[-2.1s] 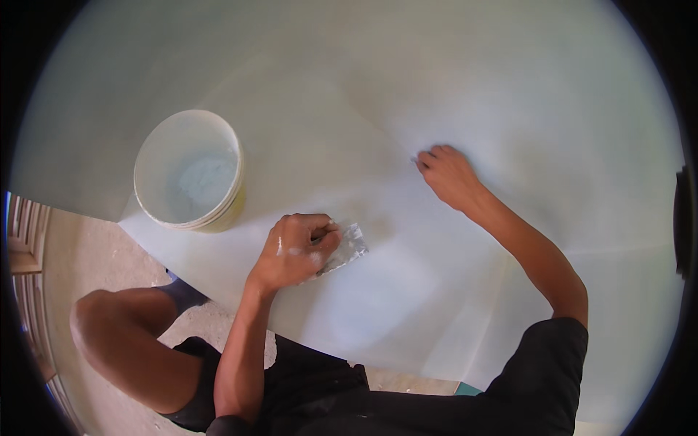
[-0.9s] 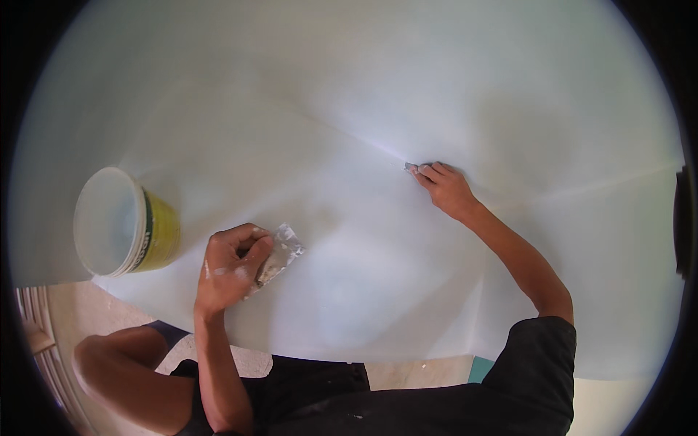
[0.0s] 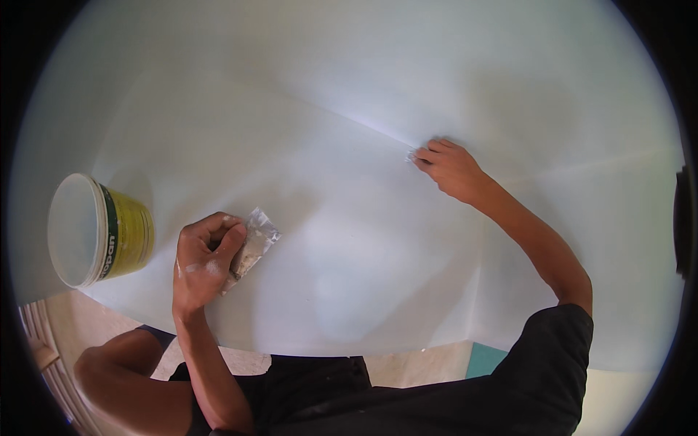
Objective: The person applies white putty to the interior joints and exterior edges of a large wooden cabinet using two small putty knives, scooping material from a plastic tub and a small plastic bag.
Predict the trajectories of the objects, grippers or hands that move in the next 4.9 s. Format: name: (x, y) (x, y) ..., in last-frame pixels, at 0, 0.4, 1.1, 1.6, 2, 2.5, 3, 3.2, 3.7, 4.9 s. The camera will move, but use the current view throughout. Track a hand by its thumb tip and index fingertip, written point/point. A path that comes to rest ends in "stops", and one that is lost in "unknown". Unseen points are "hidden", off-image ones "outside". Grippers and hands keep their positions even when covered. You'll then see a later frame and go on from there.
narrow metal putty knife: (413, 157) (396, 141) (379, 140) (447, 165) (406, 150) (399, 163) (411, 147) (410, 155) (423, 157) (456, 170)
right hand: (435, 165)/(414, 159) (417, 154)/(402, 146) (400, 149)/(383, 140) (457, 177)/(443, 166) (420, 164)/(403, 153) (413, 171)/(412, 172) (425, 163)/(413, 151) (422, 169)/(411, 156) (434, 171)/(424, 161) (465, 181)/(460, 176)

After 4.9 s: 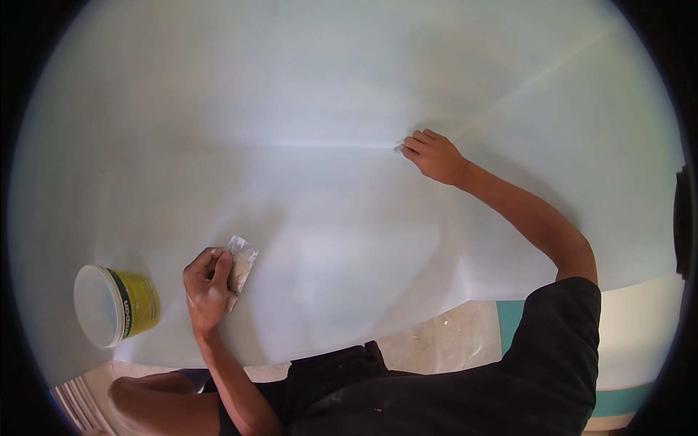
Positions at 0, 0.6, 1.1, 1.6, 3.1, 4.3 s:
wide metal putty knife: (240, 265) (238, 263) (240, 263) (229, 274) (317, 282) (251, 279)
narrow metal putty knife: (400, 147) (350, 153) (403, 120) (427, 217) (363, 241) (341, 264)
left hand: (225, 254)/(232, 258) (224, 252)/(231, 256) (225, 252)/(230, 255) (218, 260)/(221, 262) (285, 266)/(295, 271) (223, 277)/(250, 292)
right hand: (413, 153)/(406, 150) (367, 156)/(375, 158) (417, 123)/(409, 122) (431, 202)/(425, 199) (373, 241)/(356, 232) (331, 270)/(346, 262)

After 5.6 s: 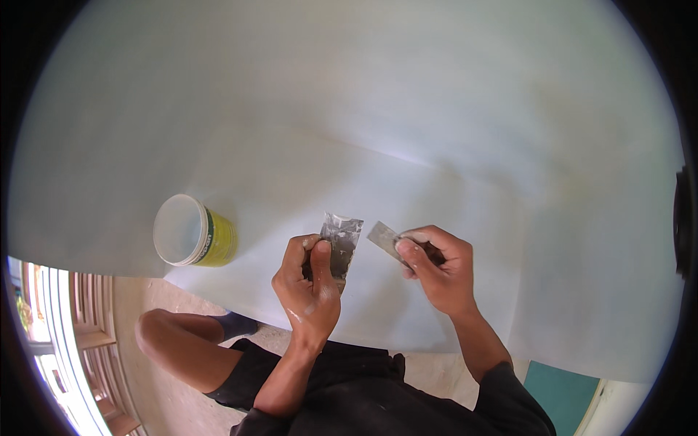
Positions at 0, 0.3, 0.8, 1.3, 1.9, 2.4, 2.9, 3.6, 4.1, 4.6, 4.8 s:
wide metal putty knife: (339, 245) (354, 261) (317, 236) (325, 240) (325, 241) (327, 240) (326, 240) (316, 237) (292, 301) (268, 308) (280, 292)
narrow metal putty knife: (395, 243) (384, 246) (481, 213) (484, 180) (490, 187) (495, 186) (507, 189) (519, 289) (366, 296) (376, 289) (375, 290)
left hand: (324, 240)/(324, 247) (339, 260)/(338, 262) (305, 227)/(307, 231) (313, 231)/(314, 239) (313, 230)/(314, 240) (315, 229)/(315, 240) (314, 228)/(315, 237) (306, 224)/(308, 235) (275, 286)/(285, 297) (250, 301)/(262, 314) (261, 279)/(268, 294)
right hand: (403, 242)/(400, 247) (392, 244)/(391, 250) (482, 216)/(479, 203) (492, 194)/(481, 184) (497, 198)/(482, 186) (502, 196)/(492, 186) (508, 202)/(506, 197) (516, 277)/(512, 275) (364, 290)/(365, 289) (375, 292)/(378, 288) (374, 295)/(376, 291)

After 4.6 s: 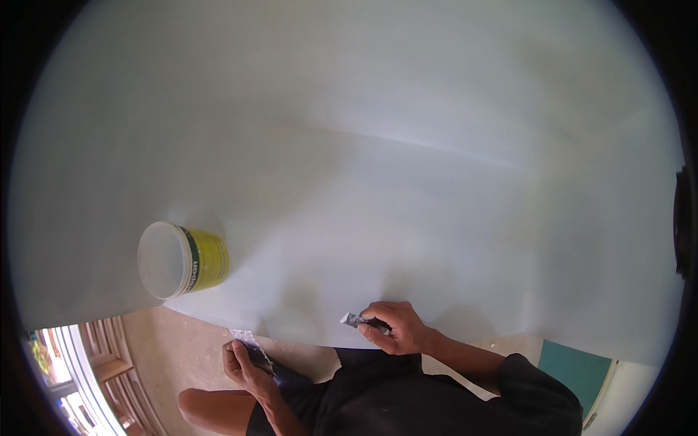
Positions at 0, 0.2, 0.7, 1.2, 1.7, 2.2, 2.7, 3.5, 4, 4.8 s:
wide metal putty knife: (252, 348) (259, 335) (304, 379) (300, 369) (297, 358) (300, 360) (308, 365) (306, 358) (305, 361) (303, 366)
narrow metal putty knife: (363, 323) (361, 326) (387, 314) (435, 232) (430, 223) (421, 214) (446, 215) (401, 277) (387, 298) (366, 328)
left hand: (232, 342)/(246, 354) (237, 324)/(248, 337) (296, 365)/(293, 366) (293, 359)/(291, 360) (292, 348)/(293, 344) (295, 351)/(294, 353) (299, 353)/(296, 356) (297, 351)/(292, 354) (299, 352)/(294, 355) (292, 356)/(288, 362)
right hand: (361, 327)/(365, 322) (360, 331)/(362, 326) (379, 313)/(379, 317) (437, 238)/(429, 219) (447, 235)/(429, 226) (430, 230)/(427, 224) (444, 220)/(442, 211) (397, 290)/(393, 271) (273, 383)/(262, 366) (363, 331)/(356, 305)

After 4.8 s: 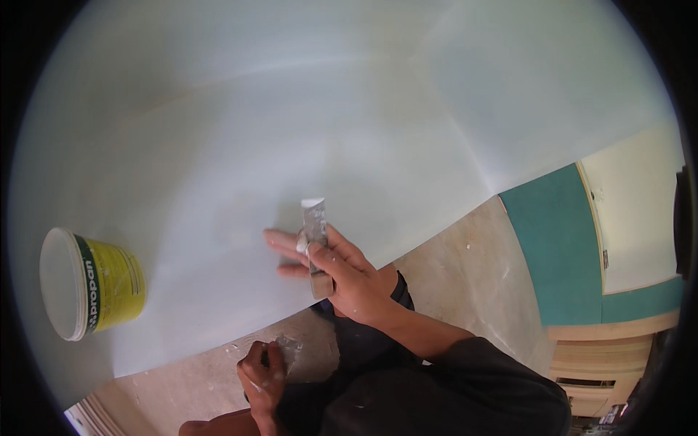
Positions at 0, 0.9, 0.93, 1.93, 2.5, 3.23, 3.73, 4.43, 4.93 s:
wide metal putty knife: (288, 351) (287, 346) (286, 346) (281, 343) stops
narrow metal putty knife: (316, 242) (358, 188) (345, 194) (208, 331) (168, 197) (214, 297) (187, 269) (173, 260) (200, 274)
left hand: (270, 346)/(271, 357) (272, 343)/(270, 350) (271, 343)/(269, 350) (265, 341)/(266, 349) stops
right hand: (313, 245)/(289, 225) (350, 190)/(338, 194) (336, 196)/(325, 203) (205, 328)/(191, 317) (174, 216)/(171, 202) (218, 289)/(180, 272) (204, 271)/(175, 261) (193, 262)/(172, 255) (223, 285)/(201, 268)

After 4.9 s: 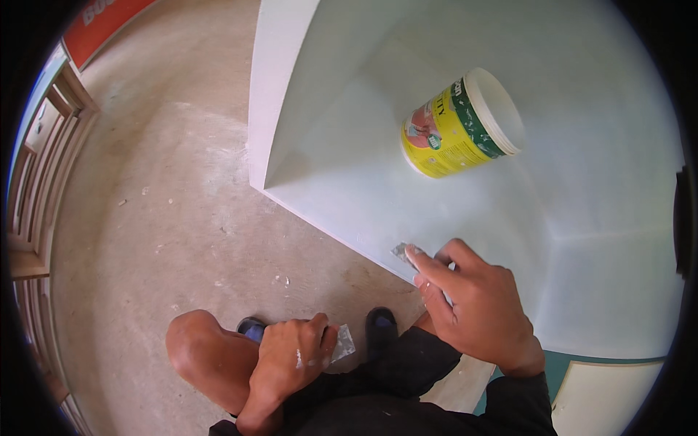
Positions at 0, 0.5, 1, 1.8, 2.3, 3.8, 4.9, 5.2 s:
narrow metal putty knife: (409, 258) (375, 241) (395, 225) (374, 233) (395, 232) (380, 257) (426, 281) (418, 266)
right hand: (423, 288)/(415, 257) (391, 271)/(381, 243) (409, 250)/(402, 220) (392, 259)/(381, 234) (409, 254)/(402, 225) (384, 291)/(379, 260) (431, 297)/(428, 274) (423, 284)/(419, 251)

